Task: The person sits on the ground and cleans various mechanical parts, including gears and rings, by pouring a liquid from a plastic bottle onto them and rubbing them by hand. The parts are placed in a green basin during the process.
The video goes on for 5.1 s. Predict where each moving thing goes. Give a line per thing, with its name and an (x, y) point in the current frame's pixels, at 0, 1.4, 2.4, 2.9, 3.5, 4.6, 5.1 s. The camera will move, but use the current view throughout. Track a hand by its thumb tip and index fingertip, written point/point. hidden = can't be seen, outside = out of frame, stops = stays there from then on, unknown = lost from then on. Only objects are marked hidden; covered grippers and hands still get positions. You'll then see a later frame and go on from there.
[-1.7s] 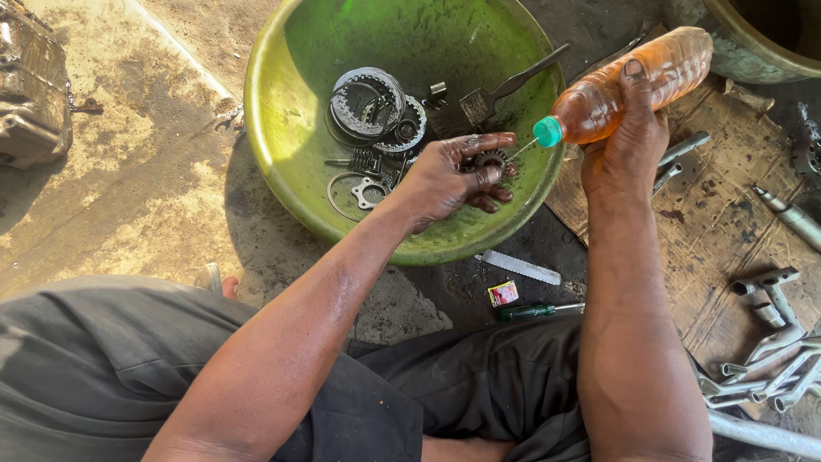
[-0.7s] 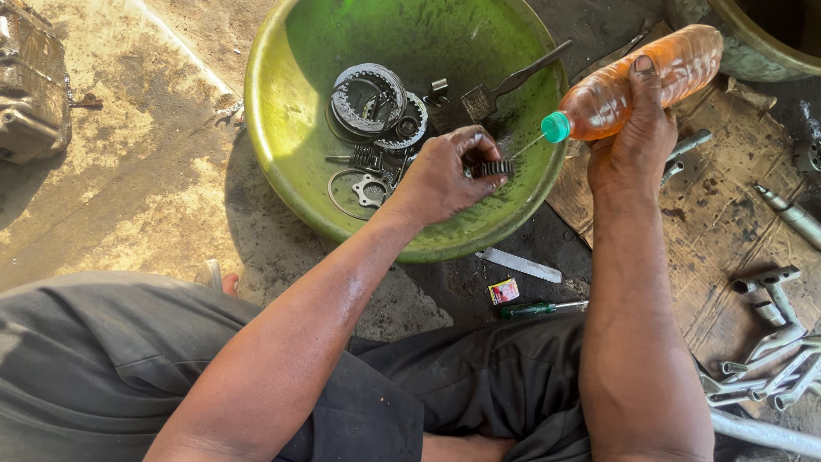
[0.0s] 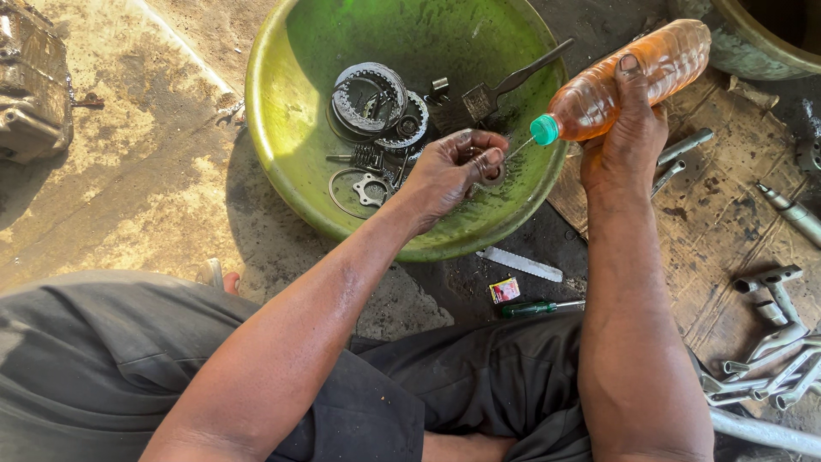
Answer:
plastic bottle of orange liquid with green cap: (626, 81) (617, 80) (623, 79) (623, 77) (617, 77) (645, 111) (649, 114)
small steel gear: (489, 171) (484, 167) (498, 161) (497, 168) (484, 176) (336, 112) (184, 178)
left hand: (498, 154)/(505, 147) (479, 156)/(495, 145) (507, 170)/(513, 143) (485, 143)/(513, 147) (488, 177)/(506, 153) (341, 139)/(350, 93) unknown
right hand: (629, 66)/(624, 67) (616, 67)/(627, 66) (622, 66)/(630, 69) (623, 64)/(634, 60) (612, 65)/(627, 64) (698, 80)/(651, 87) (706, 98)/(649, 99)

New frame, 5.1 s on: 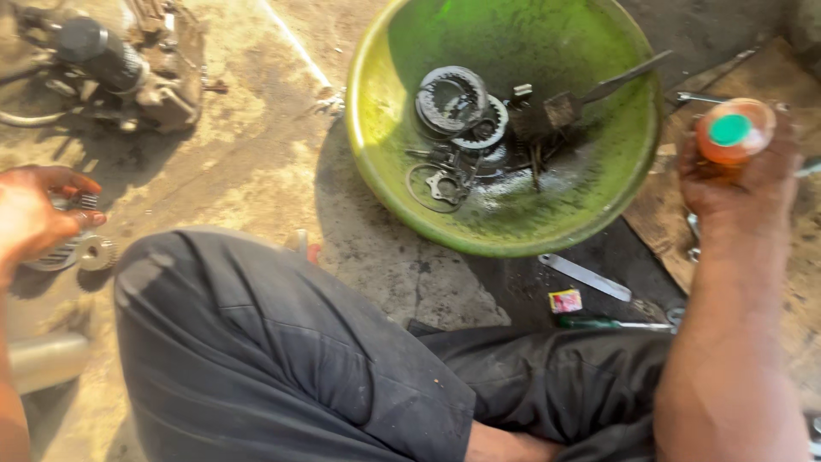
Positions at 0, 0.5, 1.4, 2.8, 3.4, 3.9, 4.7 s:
plastic bottle of orange liquid with green cap: (735, 132) (686, 164) (604, 290) (592, 278) (592, 278) (654, 260) (684, 128)
small steel gear: (276, 155) (146, 202) stops
toothed clutch plate ring: hidden hidden hidden hidden hidden (428, 132) (533, 217)
stack of clutch plates: (452, 100) (452, 100) (459, 98) (448, 102) (466, 118) (493, 141) (493, 141)
thin dark metal ring: hidden hidden hidden (419, 102) hidden hidden (444, 120)
right hand: (805, 120)/(736, 117) (732, 147)/(678, 144) (571, 281)/(587, 258) (613, 212)/(642, 192) (610, 219)/(637, 222) (653, 232)/(637, 241) (733, 101)/(697, 108)

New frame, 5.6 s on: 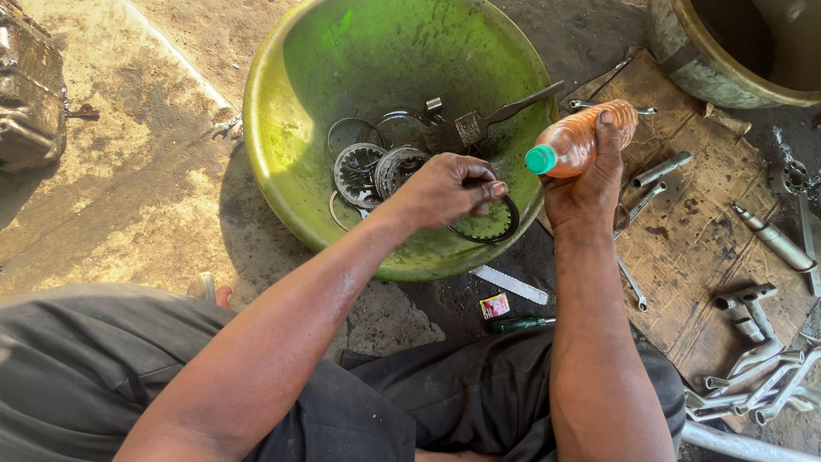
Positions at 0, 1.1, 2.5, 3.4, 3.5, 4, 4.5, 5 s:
plastic bottle of orange liquid with green cap: (584, 139) (580, 132) (591, 122) (584, 125) stops
left hand: (502, 192)/(496, 193) (499, 187)/(492, 190) (473, 183)/(497, 171) (500, 181)/(500, 173) (505, 191)/(491, 193) (484, 188)/(498, 170) (499, 183)/(474, 194) (465, 186)/(496, 176)
right hand: (609, 115)/(591, 117) (592, 114)/(584, 112) (599, 105)/(599, 101) (594, 110)/(583, 107) stops

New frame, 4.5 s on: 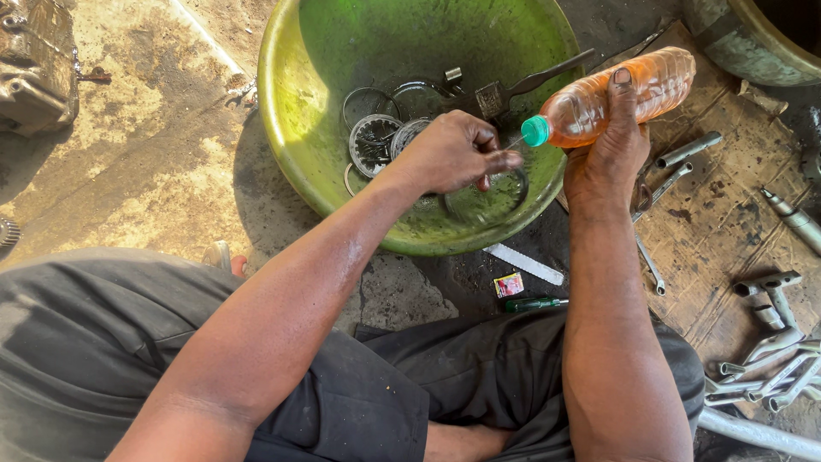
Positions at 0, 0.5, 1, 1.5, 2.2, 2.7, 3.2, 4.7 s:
toothed clutch plate ring: (485, 186) (488, 189) (492, 180) (490, 191) (469, 185) (484, 185) (468, 190) (481, 182)
left hand: (519, 159)/(492, 171) (483, 163)/(515, 153) (501, 146)/(512, 155) (520, 167)/(514, 167) (507, 181)/(498, 175) (490, 142)/(505, 145) (485, 167)/(501, 165) (473, 155)/(496, 148)

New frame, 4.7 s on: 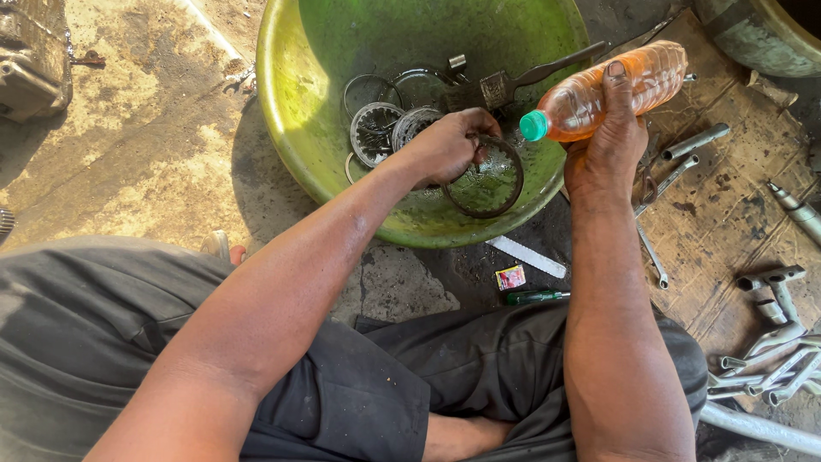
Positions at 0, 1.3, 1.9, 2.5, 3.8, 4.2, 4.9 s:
toothed clutch plate ring: (482, 176) (479, 173) (488, 165) (489, 183) (484, 179) (474, 172) (479, 147)
left hand: (475, 148)/(498, 141) (498, 151)/(507, 155) (512, 139)/(506, 147) (492, 139)/(509, 142) (481, 148)/(508, 144) (512, 140)/(494, 140) (513, 118)/(473, 121)

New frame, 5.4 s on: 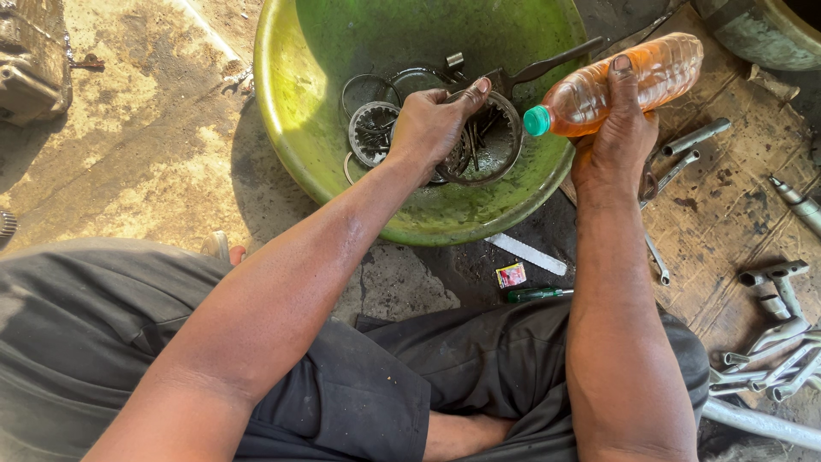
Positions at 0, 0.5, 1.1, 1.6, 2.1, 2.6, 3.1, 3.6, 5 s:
plastic bottle of orange liquid with green cap: (618, 85) (621, 85) (612, 85) (617, 89) (620, 84) (622, 80) (625, 76) (627, 76) (675, 69)
toothed clutch plate ring: (477, 137) (479, 143) (478, 135) (475, 125) (475, 118) (477, 107) (479, 100) (478, 100) (493, 157)
left hand: (489, 82)/(458, 108) (487, 87)/(468, 117) (473, 80)/(468, 114) (465, 67)/(463, 108) (461, 57)/(460, 102) (453, 48)/(459, 93) (435, 53)/(451, 91) (426, 70)/(445, 99) (498, 110)/(510, 112)
right hand: (620, 67)/(618, 70) (626, 66)/(621, 69) (616, 69)/(612, 71) (620, 69)/(619, 71) (621, 67)/(621, 69) (621, 65)/(622, 65) (622, 63)/(623, 62) (626, 62)/(641, 60) (660, 56)/(698, 65)

